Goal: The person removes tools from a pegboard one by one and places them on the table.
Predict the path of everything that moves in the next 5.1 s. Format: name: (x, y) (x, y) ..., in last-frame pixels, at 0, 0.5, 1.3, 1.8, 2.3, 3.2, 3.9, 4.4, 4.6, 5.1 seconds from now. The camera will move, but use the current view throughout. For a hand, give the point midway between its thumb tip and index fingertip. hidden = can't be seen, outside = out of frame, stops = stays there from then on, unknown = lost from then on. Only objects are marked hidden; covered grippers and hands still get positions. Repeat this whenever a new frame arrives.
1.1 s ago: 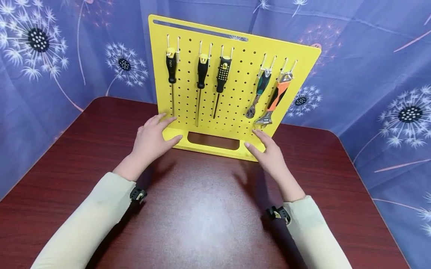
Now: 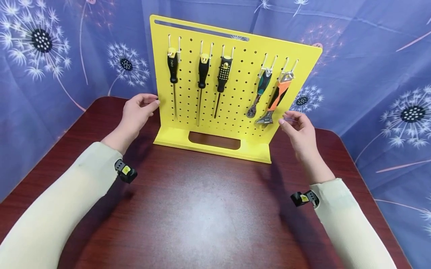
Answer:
orange and black adjustable wrench: (276, 100) (276, 100) (276, 100) (276, 100) (276, 100) (275, 100) (276, 101) (277, 105) (278, 106) (280, 111)
left hand: (160, 99) (154, 79) (157, 62) (161, 62) (162, 66) stops
right hand: (284, 116) (287, 106) (291, 94) (291, 92) (290, 91) (281, 93) (283, 93) (284, 95) (284, 95) (287, 98)

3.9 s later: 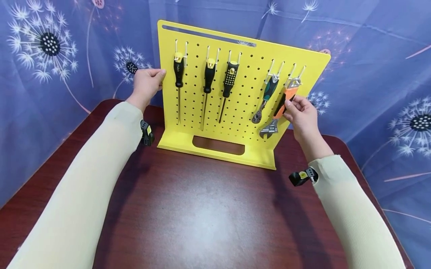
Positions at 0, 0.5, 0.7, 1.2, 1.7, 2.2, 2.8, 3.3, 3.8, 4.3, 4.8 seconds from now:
orange and black adjustable wrench: (282, 107) (283, 111) (285, 112) (287, 117) (287, 117) (289, 118) (292, 130) (293, 142) (296, 148) (296, 154) (295, 155)
right hand: (289, 99) (290, 100) (291, 101) (294, 104) (294, 105) (295, 106) (299, 118) (299, 127) (302, 133) (300, 139) (298, 141)

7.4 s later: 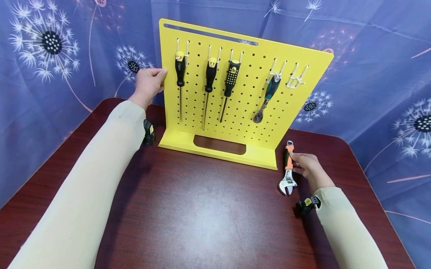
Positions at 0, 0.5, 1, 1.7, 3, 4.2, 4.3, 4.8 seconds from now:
right hand: (292, 154) (295, 154) (292, 155) (290, 156) (297, 148) (278, 98) (276, 97) (272, 93)

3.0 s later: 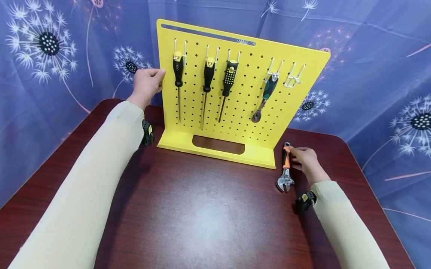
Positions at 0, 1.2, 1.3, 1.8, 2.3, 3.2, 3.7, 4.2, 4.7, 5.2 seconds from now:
right hand: (295, 147) (276, 98) (274, 97) (270, 93) (267, 90) (268, 93) (268, 95) stops

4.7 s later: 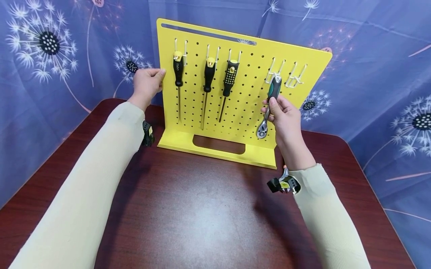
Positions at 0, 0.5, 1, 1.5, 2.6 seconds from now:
green and black ratchet wrench: (270, 106) (270, 106) (272, 112) (277, 125) (290, 152)
right hand: (270, 97) (271, 97) (273, 102) (277, 116) (292, 140)

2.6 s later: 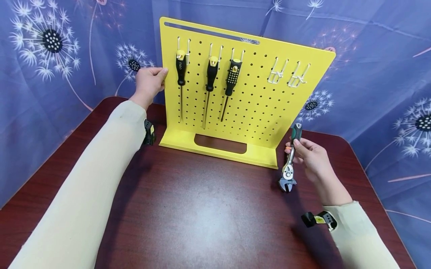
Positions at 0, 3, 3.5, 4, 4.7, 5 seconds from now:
green and black ratchet wrench: (292, 152) hidden hidden (303, 167) stops

